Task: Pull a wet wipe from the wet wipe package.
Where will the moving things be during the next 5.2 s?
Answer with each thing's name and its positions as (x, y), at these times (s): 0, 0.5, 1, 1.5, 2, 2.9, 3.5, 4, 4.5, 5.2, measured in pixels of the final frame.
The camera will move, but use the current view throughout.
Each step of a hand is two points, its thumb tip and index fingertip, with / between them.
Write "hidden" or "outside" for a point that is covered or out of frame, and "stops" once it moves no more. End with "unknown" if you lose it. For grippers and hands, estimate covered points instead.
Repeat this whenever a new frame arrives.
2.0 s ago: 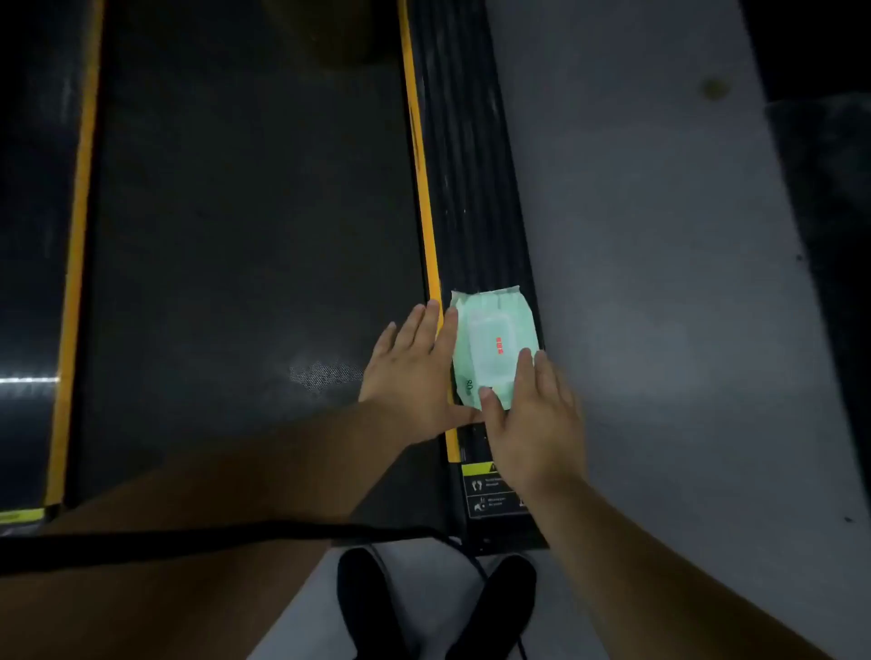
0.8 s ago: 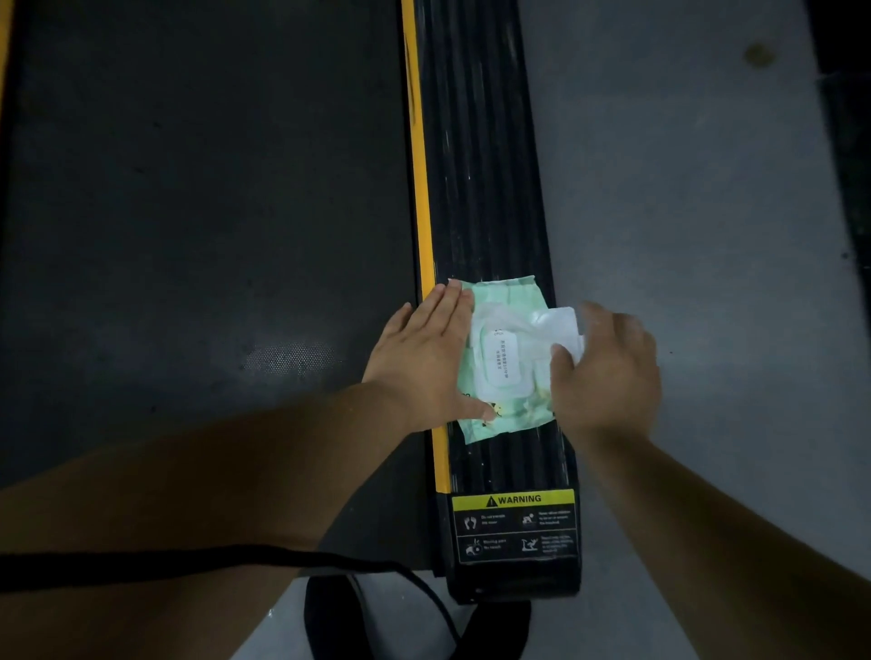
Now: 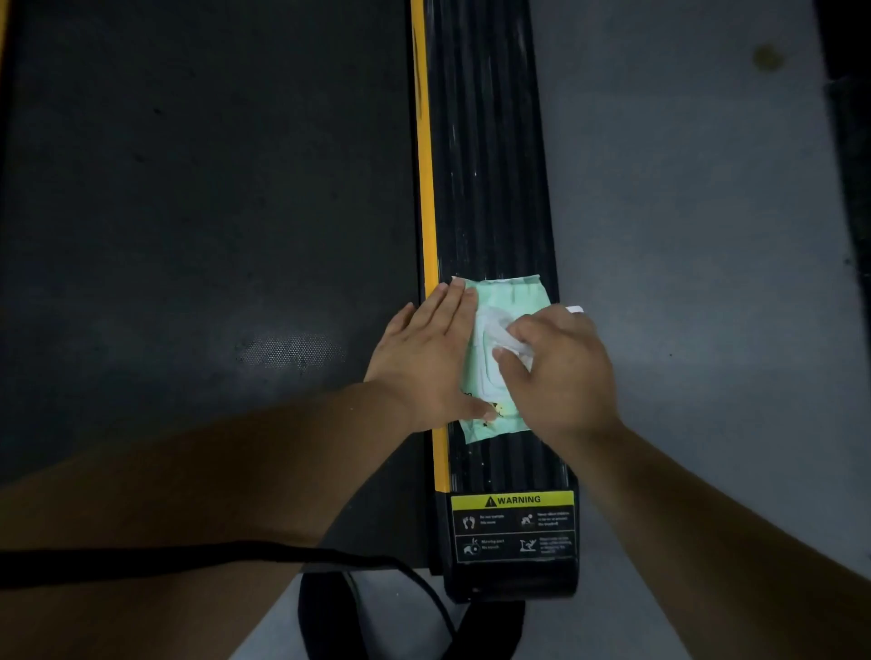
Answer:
green wet wipe package: (501, 359) (504, 359) (510, 361) (512, 361) (518, 360) (520, 383) (520, 383) (520, 383) (511, 365) (504, 351)
white wet wipe: (506, 336) (516, 336) (532, 338) (595, 288) (648, 258) (562, 346) (533, 324) (539, 332) (479, 318) (453, 288)
left hand: (497, 406)/(467, 279) (497, 406)/(467, 279) (533, 399)/(511, 287) (526, 384)/(511, 294) (504, 324)/(480, 247) (539, 310)/(540, 308) (499, 311)/(504, 298) (508, 275)/(508, 304) (458, 299)/(465, 291) (436, 272)/(441, 262)
right hand: (505, 351)/(515, 334) (524, 345)/(539, 375) (562, 340)/(557, 355) (655, 266)/(628, 291) (718, 229)/(691, 268) (593, 292)/(567, 299) (564, 336)/(565, 316) (587, 291)/(597, 308) (593, 337)/(628, 319) (486, 399)/(484, 362)

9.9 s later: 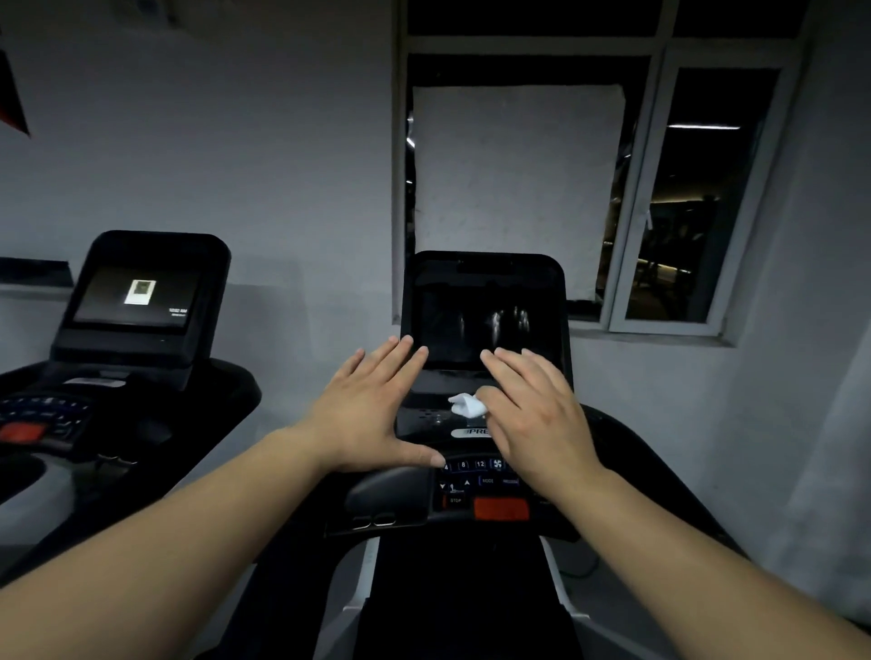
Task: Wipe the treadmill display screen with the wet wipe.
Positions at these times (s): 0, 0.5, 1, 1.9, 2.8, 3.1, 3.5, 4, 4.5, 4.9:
white wet wipe: (467, 406) (484, 354) (471, 333) (435, 312) (423, 307) (423, 322) (425, 313) (423, 314) (426, 358) (429, 296)
left hand: (447, 459)/(424, 339) (469, 378)/(450, 305) (458, 345)/(444, 289) (423, 325)/(416, 283) (415, 335)/(409, 290) (414, 334)/(409, 289) (414, 335)/(411, 291) stops
right hand: (497, 405)/(488, 399) (503, 354)/(498, 349) (487, 333)/(482, 329) (445, 309)/(443, 310) (428, 317)/(426, 311) (426, 339)/(424, 330) (431, 327)/(426, 320) (428, 329)/(423, 324) (433, 375)/(428, 366) (435, 313)/(430, 307)

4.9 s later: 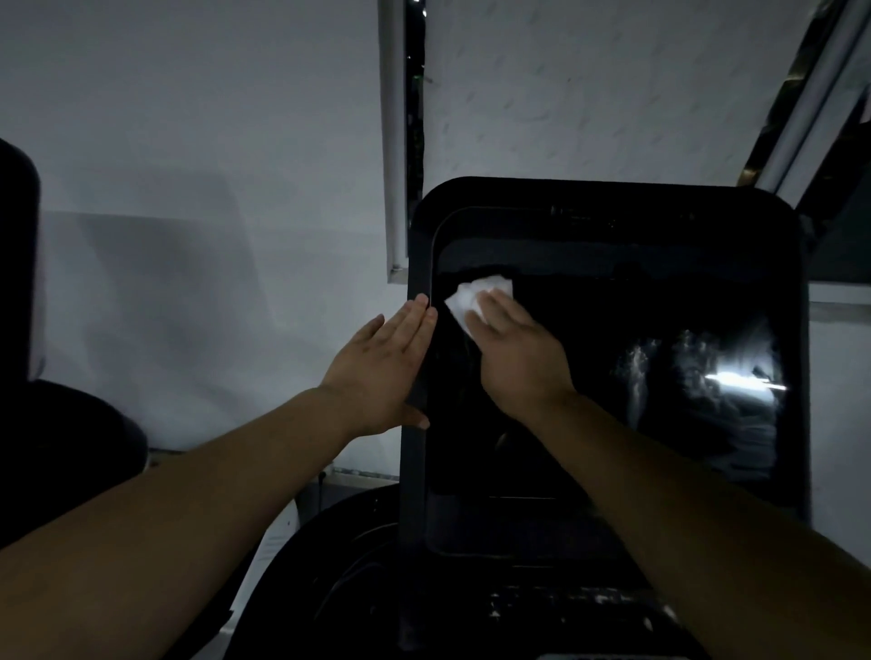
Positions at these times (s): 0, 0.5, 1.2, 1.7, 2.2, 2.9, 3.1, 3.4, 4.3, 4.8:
white wet wipe: (476, 299) (491, 397) (518, 314) (530, 373) (546, 346) (552, 451) (560, 419) (578, 288) (580, 446) (606, 350)
left hand: (436, 417)/(430, 303) (436, 418)/(430, 302) (437, 417)/(432, 301) (513, 422)/(497, 302) (508, 422)/(497, 306) (506, 424)/(497, 305) (506, 423)/(497, 305) (507, 420)/(497, 306) (568, 442)/(564, 317) (564, 439)/(568, 327)
right hand: (492, 349)/(477, 322) (514, 456)/(489, 413) (528, 368)/(510, 334) (541, 433)/(524, 395) (548, 405)/(537, 365) (561, 524)/(543, 469) (562, 490)/(549, 434) (579, 345)/(568, 294) (579, 514)/(566, 462) (596, 411)/(588, 362)

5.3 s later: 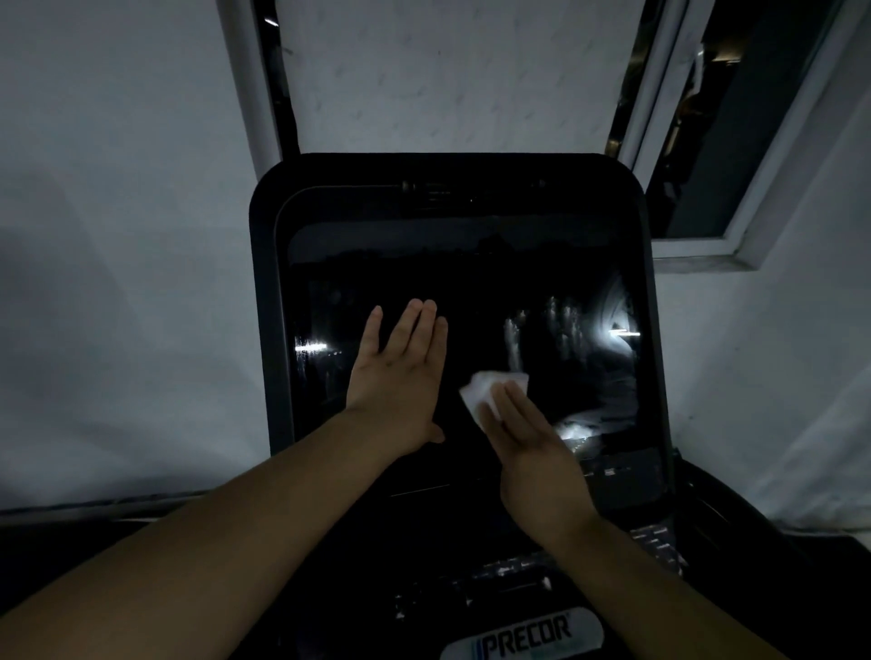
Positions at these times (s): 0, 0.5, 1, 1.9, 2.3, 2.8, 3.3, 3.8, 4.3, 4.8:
white wet wipe: (493, 392) (501, 407) (515, 269) (524, 414) (537, 316) (540, 371) (549, 377) (557, 295) (573, 415) (573, 311)
left hand: (445, 427)/(435, 309) (471, 428)/(463, 310) (467, 431)/(462, 312) (501, 423)/(493, 310) (497, 426)/(491, 311) (497, 428)/(491, 311) (498, 429)/(492, 311) (497, 426)/(492, 311) (529, 422)/(520, 307) (522, 422)/(518, 312)
right hand: (509, 455)/(487, 407) (514, 465)/(494, 421) (518, 333)/(506, 286) (537, 472)/(516, 424) (547, 374)/(530, 331) (559, 429)/(535, 385) (565, 436)/(543, 389) (566, 347)/(551, 310) (596, 475)/(567, 427) (592, 377)/(570, 328)

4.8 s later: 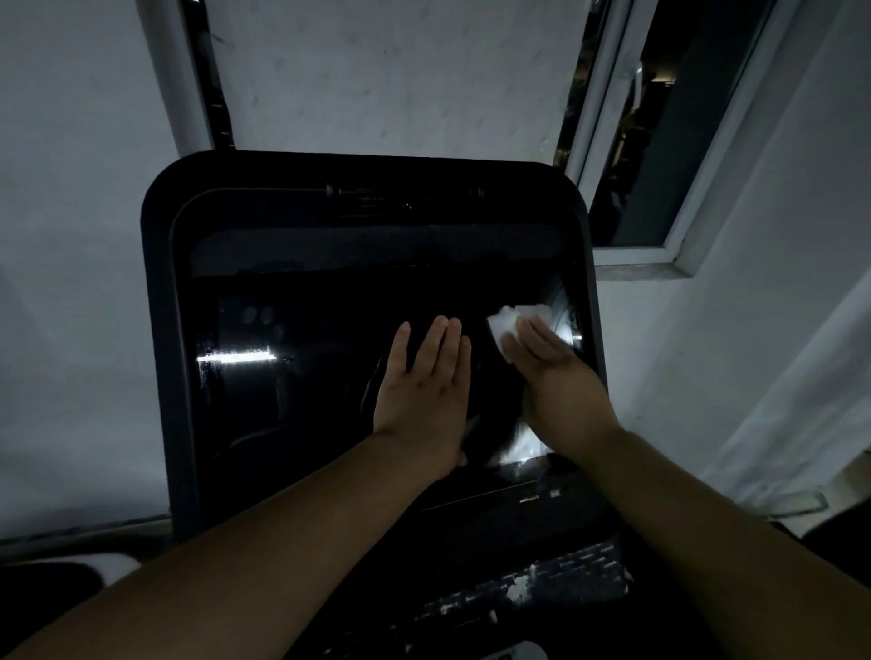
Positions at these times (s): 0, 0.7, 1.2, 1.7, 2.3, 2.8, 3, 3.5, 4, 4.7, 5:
white wet wipe: (517, 325) (523, 401) (532, 333) (541, 287) (559, 351) (501, 290) (537, 266) (460, 275) (492, 277) (570, 416) (564, 312)
right hand: (536, 394)/(514, 343) (542, 467)/(516, 414) (537, 401)/(525, 349) (542, 341)/(529, 301) (564, 440)/(550, 374) (517, 366)/(494, 309) (532, 323)/(527, 277) (470, 334)/(457, 294) (497, 339)/(482, 285) (595, 508)/(554, 431) (562, 375)/(548, 315)

